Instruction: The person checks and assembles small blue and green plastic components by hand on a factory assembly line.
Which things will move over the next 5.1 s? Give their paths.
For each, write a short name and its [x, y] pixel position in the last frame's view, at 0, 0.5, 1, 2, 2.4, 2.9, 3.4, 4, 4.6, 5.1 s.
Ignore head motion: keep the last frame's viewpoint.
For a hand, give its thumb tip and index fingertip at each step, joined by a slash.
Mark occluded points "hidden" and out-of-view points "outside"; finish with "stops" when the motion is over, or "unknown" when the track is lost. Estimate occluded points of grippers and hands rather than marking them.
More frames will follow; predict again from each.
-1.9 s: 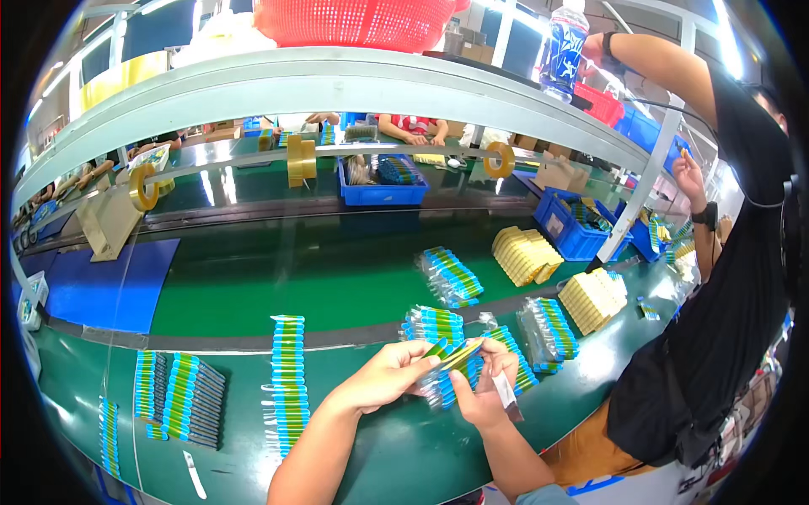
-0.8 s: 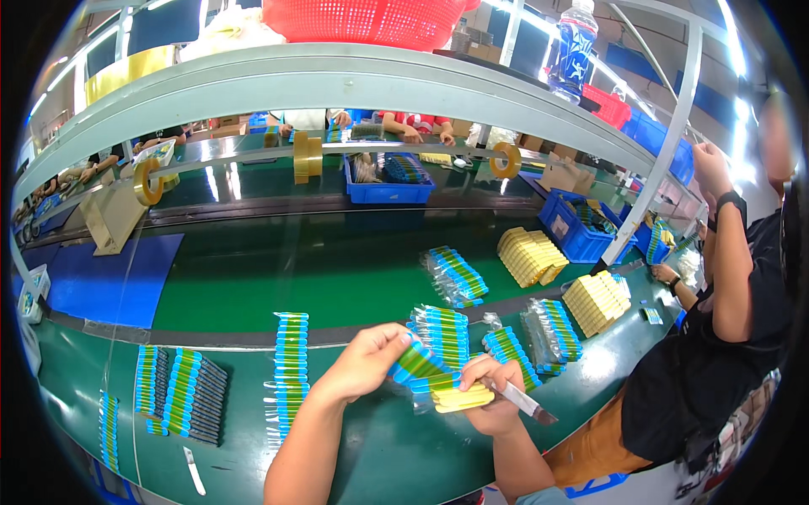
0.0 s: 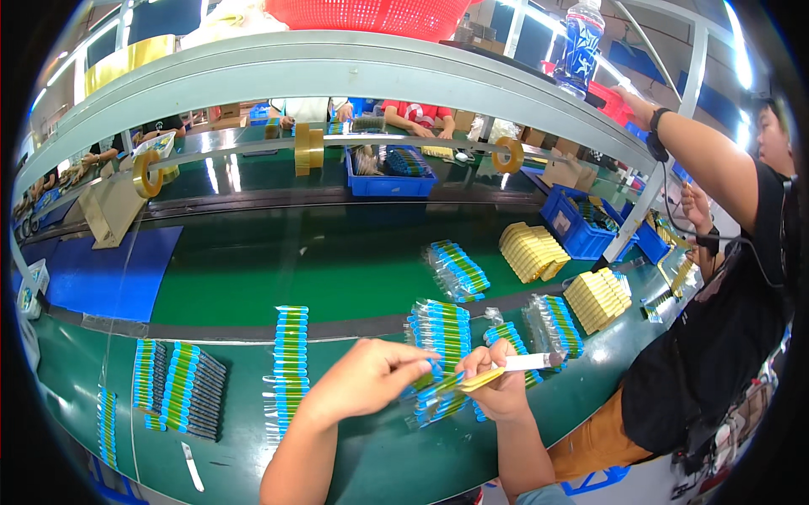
small knife with white-wrapped handle: [527, 362] [531, 385] [522, 364] [468, 391] [434, 389] [444, 351] [497, 391] [570, 397] [566, 335] [502, 330]
long blue-green strip of components: [440, 394] [446, 393] [390, 337] [395, 381] [390, 382] [389, 380] [382, 402] [512, 399] [513, 336] [461, 334]
left hand: [426, 367]/[432, 360] [432, 386]/[441, 382] [333, 339]/[352, 315] [378, 352]/[388, 348] [385, 357]/[393, 352] [367, 369]/[384, 353] [364, 400]/[392, 382] [433, 333]/[430, 319] [430, 338]/[431, 322] [434, 337]/[436, 325]
right hand: [463, 392]/[497, 366] [460, 389]/[498, 373] [464, 384]/[493, 363] [402, 368]/[444, 360] [389, 359]/[423, 360] [445, 356]/[454, 338] [454, 387]/[476, 374] [525, 394]/[549, 388] [530, 329]/[549, 330] [479, 327]/[490, 332]

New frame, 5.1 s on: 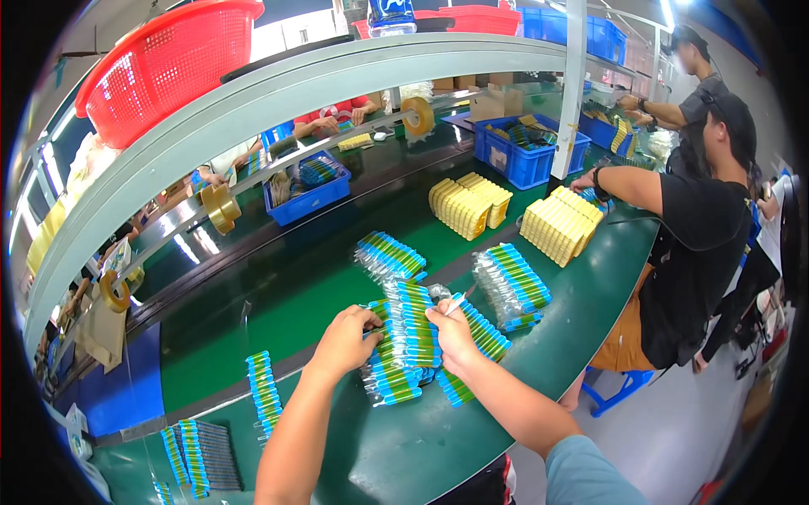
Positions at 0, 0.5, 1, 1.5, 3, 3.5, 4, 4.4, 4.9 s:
small knife with white-wrapped handle: [454, 304] [469, 306] [465, 308] [472, 305] [469, 322] [477, 317] [480, 307] [456, 321] [465, 318]
long blue-green strip of components: [412, 323] [427, 323] [421, 327] [436, 324] [435, 336] [428, 332] [449, 314] [428, 363] [401, 383]
short blue-green strip of components: hidden [401, 380] [352, 333] [345, 309] [423, 325] [418, 349] [374, 321] [303, 326] [275, 386]
left hand: [381, 338]/[380, 326] [402, 403]/[399, 374] [332, 327]/[345, 339] [326, 336]/[337, 324] [432, 400]/[412, 354] [418, 384]/[417, 348] [361, 345]/[348, 314] [260, 316]/[261, 298] [225, 387]/[216, 357]
right hand: [429, 310]/[441, 311] [435, 311]/[444, 313] [432, 316]/[440, 317] [442, 311]/[448, 312] [436, 328]/[445, 328] [442, 321]/[455, 320] [462, 311]/[444, 310] [430, 351]/[444, 336] [438, 354]/[449, 335]

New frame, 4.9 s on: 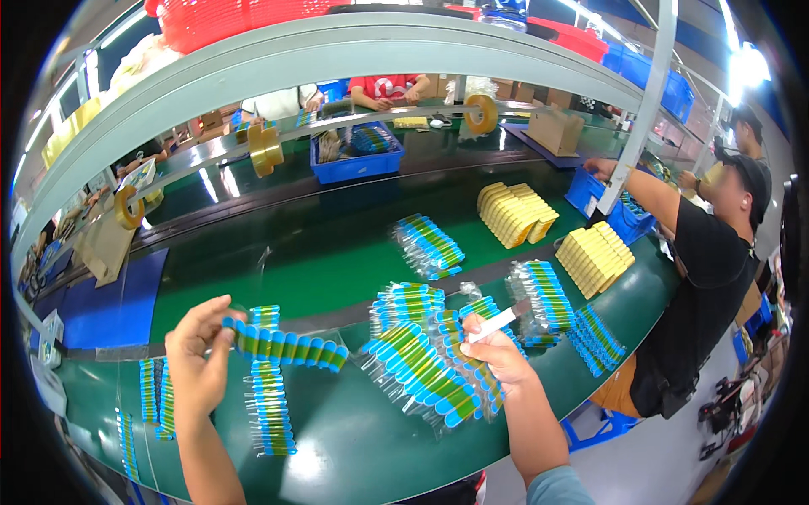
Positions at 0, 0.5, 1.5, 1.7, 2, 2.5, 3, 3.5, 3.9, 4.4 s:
small knife with white-wrapped handle: [497, 322] [437, 385] [338, 469] [344, 464] [360, 467] [375, 426] [338, 477] [354, 463] [369, 483] [360, 448]
long blue-green strip of components: [423, 372] [331, 461] outside outside outside [285, 495] outside outside outside [312, 485]
short blue-green strip of components: [286, 346] [201, 493] outside outside outside outside outside outside outside outside
short blue-green strip with clear film: [470, 366] [388, 429] outside outside [300, 500] [336, 424] stops
left hand: [230, 335]/[229, 299] [139, 485]/[97, 426] outside outside outside outside outside outside outside outside
right hand: [462, 351]/[476, 335] [393, 413]/[410, 395] [312, 488]/[316, 472] [316, 484]/[320, 468] [327, 481]/[333, 467] [384, 403]/[385, 403] outside/[307, 480] [311, 496]/[328, 468] outside/[330, 478] outside/[340, 468]

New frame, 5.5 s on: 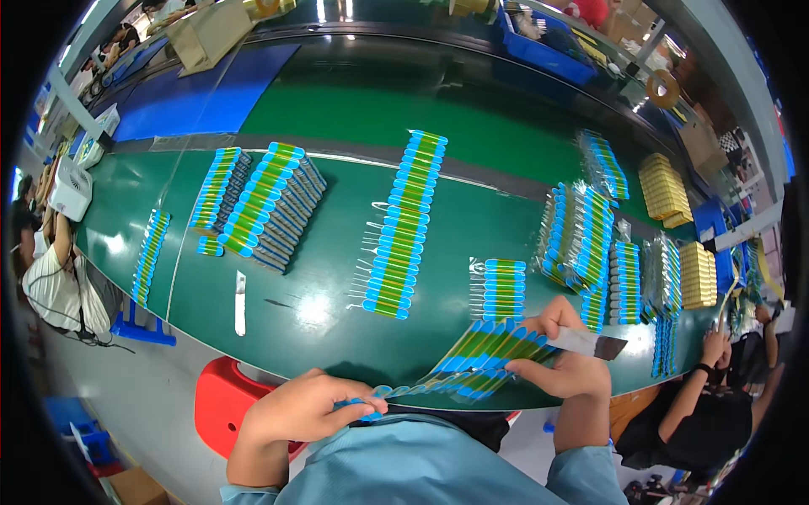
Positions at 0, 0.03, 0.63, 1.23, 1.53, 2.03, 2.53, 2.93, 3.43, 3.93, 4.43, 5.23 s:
small knife with white-wrapped handle: [585, 343] [587, 344] [574, 368] [452, 404] [432, 388] [409, 416] [421, 398] [395, 426] [525, 342] [556, 383] [486, 426] [470, 468]
long blue-green strip of components: [487, 357] [488, 358] [461, 393] [407, 374] [411, 402] [418, 410] [432, 402] [442, 395] [453, 387] [431, 389] [431, 386] [340, 423]
short blue-green strip of components: [367, 404] [366, 404] [260, 350] [295, 342] [340, 389] [347, 422] [352, 414] [355, 408] [395, 367] [369, 371] [355, 391] [258, 415]
left hand: [374, 408]/[384, 406] [375, 408]/[383, 407] [323, 360]/[340, 341] [359, 365]/[371, 345] [343, 394]/[345, 371] [365, 435]/[367, 422] [368, 417]/[369, 413] [369, 406]/[367, 396] [384, 408]/[370, 368] [348, 392]/[353, 373] [380, 421]/[322, 353] [241, 367]/[242, 365]
right hand: [507, 368]/[547, 337] [509, 369]/[549, 338] [496, 408]/[536, 371] [405, 408]/[442, 371] [409, 394]/[409, 367] [408, 419]/[395, 393] [413, 396]/[410, 381] [407, 380]/[413, 380] [456, 341]/[491, 331] [471, 402]/[525, 358] [441, 418]/[467, 401] [379, 450]/[381, 444]

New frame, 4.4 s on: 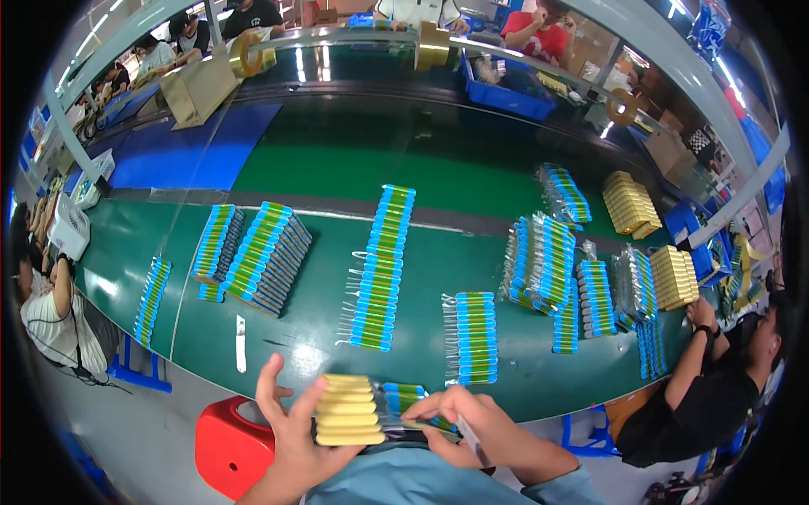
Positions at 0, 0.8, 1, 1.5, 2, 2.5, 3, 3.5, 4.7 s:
small knife with white-wrapped handle: [470, 437] [458, 474] [454, 484] [518, 458] [542, 461] [511, 381] [372, 415] [297, 447] [565, 398]
long blue-green strip of components: [415, 404] [319, 447] [307, 451] [321, 451] [328, 433] [378, 434] [350, 431] hidden hidden
short blue-green strip of components: [348, 410] [260, 441] [254, 446] [254, 445] [265, 426] [287, 448] [283, 432] [321, 472] hidden
left hand: [372, 440]/[317, 375] [244, 397]/[244, 396] [228, 398]/[229, 400] [208, 387]/[212, 391] [209, 366]/[213, 371] [241, 403]/[243, 406] [235, 395]/[235, 394] [308, 457]/[316, 447] [232, 404]/[235, 419]
right hand: [428, 434]/[449, 415] [373, 463]/[374, 456] [377, 468]/[381, 464] [423, 456]/[440, 458] [447, 446]/[493, 439] [460, 425]/[492, 381] [349, 432]/[368, 410] [322, 455]/[316, 435] [502, 428]/[504, 418]

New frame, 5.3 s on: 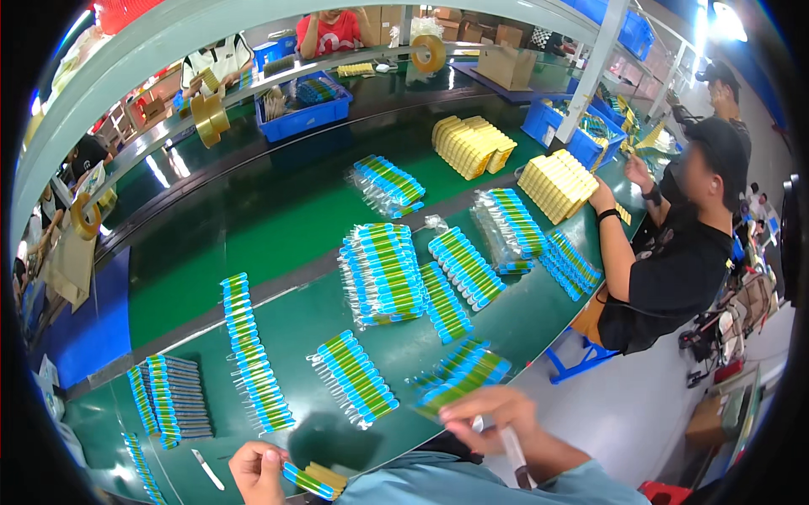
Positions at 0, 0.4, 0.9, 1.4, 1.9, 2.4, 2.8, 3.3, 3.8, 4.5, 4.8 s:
small knife with white-wrapped handle: [514, 454] [513, 454] [526, 430] [537, 415] [468, 389] [389, 348] [345, 371] [480, 331] [480, 316] [411, 236] hidden
long blue-green strip of components: [461, 376] [454, 375] [477, 360] [478, 350] stops
short blue-green strip of components: [313, 480] [306, 471] [325, 467] [337, 465] [389, 409] [354, 379] [362, 383] [363, 376] [416, 324] [388, 263] [373, 263]
short blue-green strip with clear film: [354, 377] [354, 377] [354, 377] [354, 377] [354, 377] [359, 384] [362, 389] [363, 382] [414, 329] [388, 267] [374, 267]
left hand: [274, 448]/[279, 453] [271, 436]/[277, 445] [291, 432]/[297, 443] [307, 430]/[314, 438] [351, 384]/[374, 392] [359, 395]/[339, 374] [365, 400]/[301, 359] [338, 367]/[325, 341] [353, 299]/[344, 266] [362, 269]/[341, 257] [360, 260]/[338, 245]
right hand: [451, 423]/[493, 423] [453, 437]/[474, 431] [497, 404]/[521, 408] [521, 387]/[540, 393] [401, 402]/[433, 385] [350, 347]/[369, 331] [345, 347]/[350, 334] [433, 314]/[469, 302] [427, 302]/[455, 290] [404, 237]/[417, 226] [381, 240]/[391, 228]

